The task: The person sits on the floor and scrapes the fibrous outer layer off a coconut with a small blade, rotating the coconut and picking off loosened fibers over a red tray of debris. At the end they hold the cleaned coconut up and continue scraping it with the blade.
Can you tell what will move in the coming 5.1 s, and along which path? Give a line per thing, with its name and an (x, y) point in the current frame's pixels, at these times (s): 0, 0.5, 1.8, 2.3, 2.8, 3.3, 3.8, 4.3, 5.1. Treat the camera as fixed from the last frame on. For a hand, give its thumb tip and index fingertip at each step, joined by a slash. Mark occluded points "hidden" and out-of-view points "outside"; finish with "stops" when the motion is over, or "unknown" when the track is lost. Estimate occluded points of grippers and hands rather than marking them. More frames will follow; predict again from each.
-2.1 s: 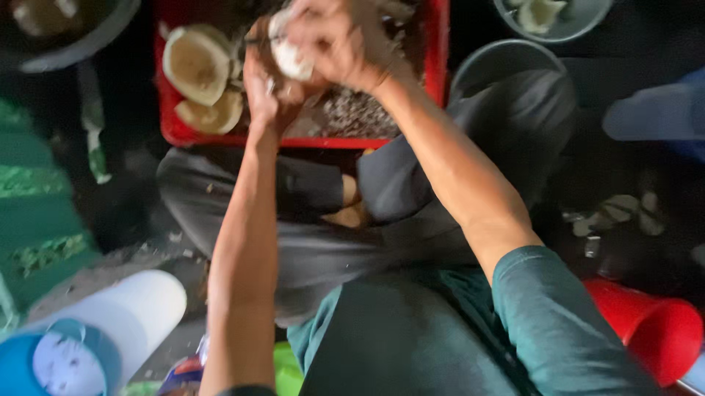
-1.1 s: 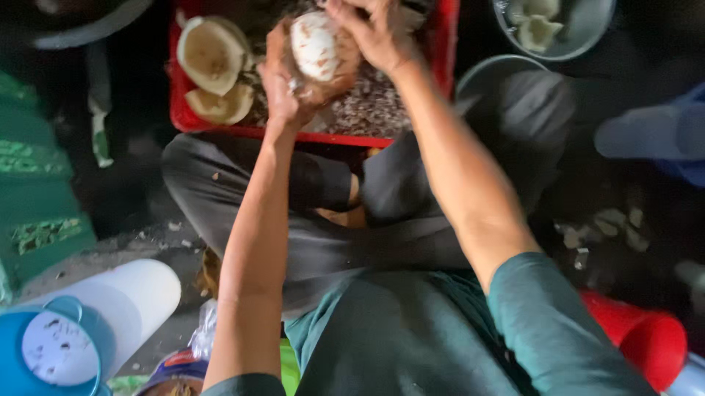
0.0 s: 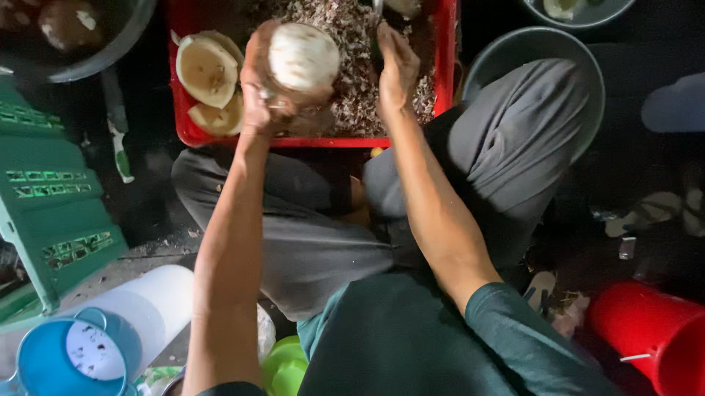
small metal peeling blade: (378, 11) hidden hidden (351, 10) hidden hidden hidden (290, 15) (327, 26)
left hand: (331, 90)/(276, 18) (323, 85)/(269, 32) (331, 85)/(260, 26) (329, 91)/(268, 23) (313, 89)/(273, 21) (331, 92)/(260, 38) (327, 88)/(262, 31) (333, 86)/(260, 32) (327, 102)/(266, 25)
right hand: (384, 24)/(381, 11) (307, 36)/(303, 42) (331, 35)/(326, 27) (355, 27)/(351, 18) unknown

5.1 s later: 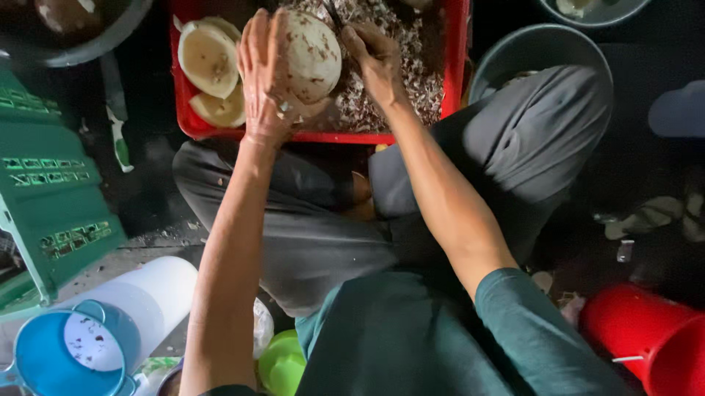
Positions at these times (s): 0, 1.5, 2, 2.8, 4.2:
left hand: (331, 95)/(272, 14) (327, 79)/(266, 6) (326, 79)/(258, 9) (328, 95)/(286, 14) (323, 82)/(258, 9)
right hand: (351, 31)/(344, 27) (302, 18)/(299, 20) (310, 23)/(309, 25) (335, 27)/(331, 20) (336, 33)/(328, 19)

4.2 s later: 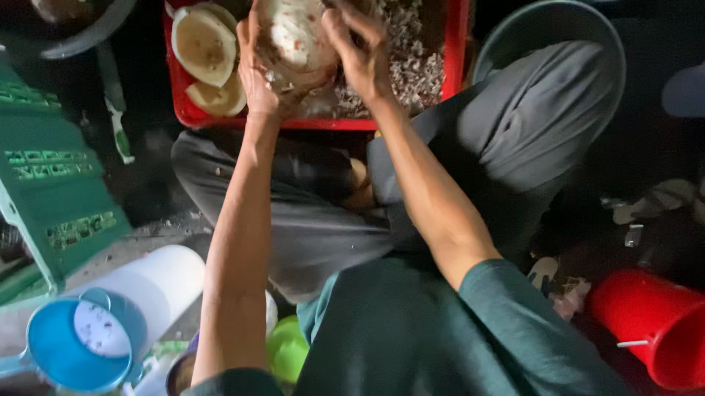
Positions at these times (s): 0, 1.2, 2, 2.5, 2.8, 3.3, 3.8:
peeled white coconut: (298, 33) (300, 42) (278, 54) (121, 201) (69, 291) (84, 287) (84, 293)
long dark-handled knife: hidden hidden outside (190, 112) (84, 262) (82, 274) (77, 313)
left hand: (321, 69)/outside (321, 77)/(271, 24) (226, 85)/(241, 39) (54, 276)/(60, 204) (8, 362)/outside (39, 346)/(28, 306) (35, 352)/(25, 309)
right hand: (332, 18)/(323, 3) outside outside (262, 162)/(236, 114) (173, 263)/(135, 231) (173, 262)/(130, 244) (159, 288)/(108, 293)

